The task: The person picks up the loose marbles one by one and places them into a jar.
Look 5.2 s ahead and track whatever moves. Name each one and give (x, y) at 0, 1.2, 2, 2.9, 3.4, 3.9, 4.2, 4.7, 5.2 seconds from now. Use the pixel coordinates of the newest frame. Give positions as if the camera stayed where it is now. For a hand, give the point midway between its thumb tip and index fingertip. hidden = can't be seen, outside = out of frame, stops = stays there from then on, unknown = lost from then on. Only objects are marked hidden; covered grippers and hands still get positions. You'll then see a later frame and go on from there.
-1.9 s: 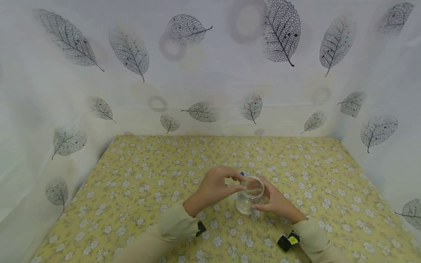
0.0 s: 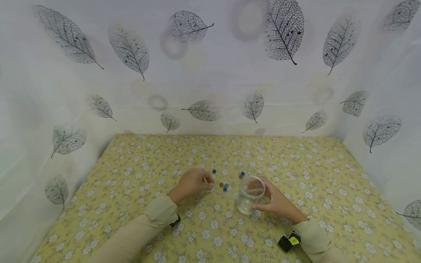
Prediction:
clear marble: (212, 185) (212, 185) (226, 177) (245, 183) (245, 183) hidden hidden hidden hidden
left hand: (212, 187) (213, 187) (228, 179) (246, 184) (246, 184) (244, 183) (235, 178) (217, 170) (215, 169)

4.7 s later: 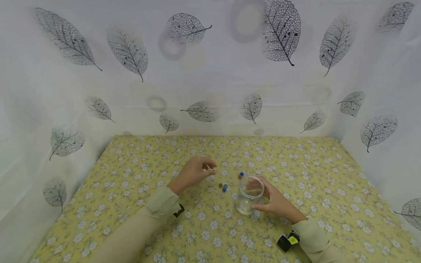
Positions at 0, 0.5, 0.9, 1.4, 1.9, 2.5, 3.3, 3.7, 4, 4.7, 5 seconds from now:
dark blue marble: (213, 172) (213, 172) (213, 172) (213, 172) (213, 171) (220, 169) (243, 184) (245, 186) hidden hidden hidden
left hand: (216, 171) (214, 170) (214, 175) (214, 175) (215, 173) (223, 172) (245, 186) (248, 187) (248, 188) (228, 181) (221, 183)

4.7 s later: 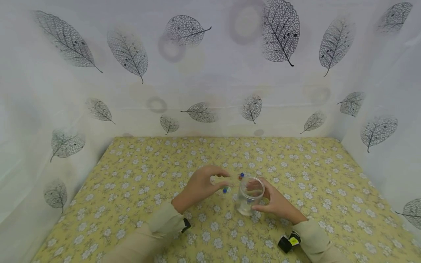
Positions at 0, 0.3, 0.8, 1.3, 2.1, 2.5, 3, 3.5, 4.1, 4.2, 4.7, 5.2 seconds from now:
amber marble: (221, 186) (221, 186) (221, 186) (221, 186) (222, 181) (229, 174) (243, 180) (249, 184) hidden hidden hidden hidden
left hand: (229, 182) (221, 184) (221, 188) (222, 188) (223, 183) (230, 177) (245, 182) (250, 186) (247, 185) (244, 184) (231, 185) (225, 191)

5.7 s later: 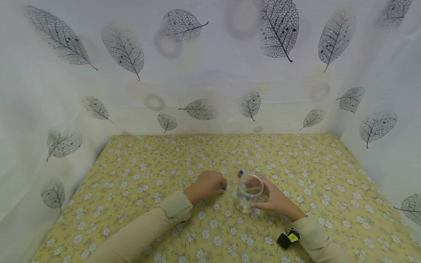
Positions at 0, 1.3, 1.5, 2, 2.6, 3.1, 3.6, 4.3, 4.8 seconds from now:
light blue marble: (224, 188) (223, 184) (226, 181) (236, 180) (243, 180) hidden hidden hidden hidden
left hand: (225, 192) (224, 187) (227, 184) (238, 182) (245, 182) (246, 184) (233, 176) (224, 183) (226, 187)

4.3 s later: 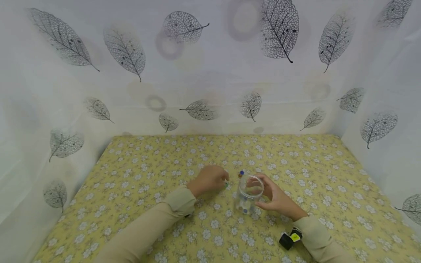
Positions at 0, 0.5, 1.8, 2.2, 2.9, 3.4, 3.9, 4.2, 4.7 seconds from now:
green marble: (226, 184) (227, 183) (226, 184) (225, 172) (242, 179) hidden hidden hidden hidden
left hand: (225, 183) (227, 187) (226, 187) (226, 175) (243, 179) (239, 169) (240, 177) stops

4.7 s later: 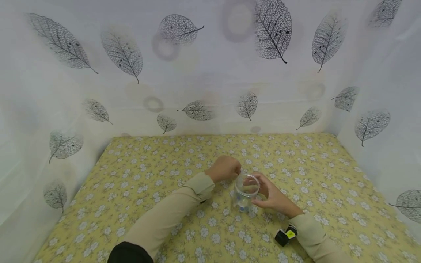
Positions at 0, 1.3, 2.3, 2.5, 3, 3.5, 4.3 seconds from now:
red marble: (237, 174) (205, 176) (231, 167) (238, 171) hidden hidden hidden
left hand: (238, 175) (201, 176) (233, 168) (240, 172) (244, 176) (237, 164) (241, 173)

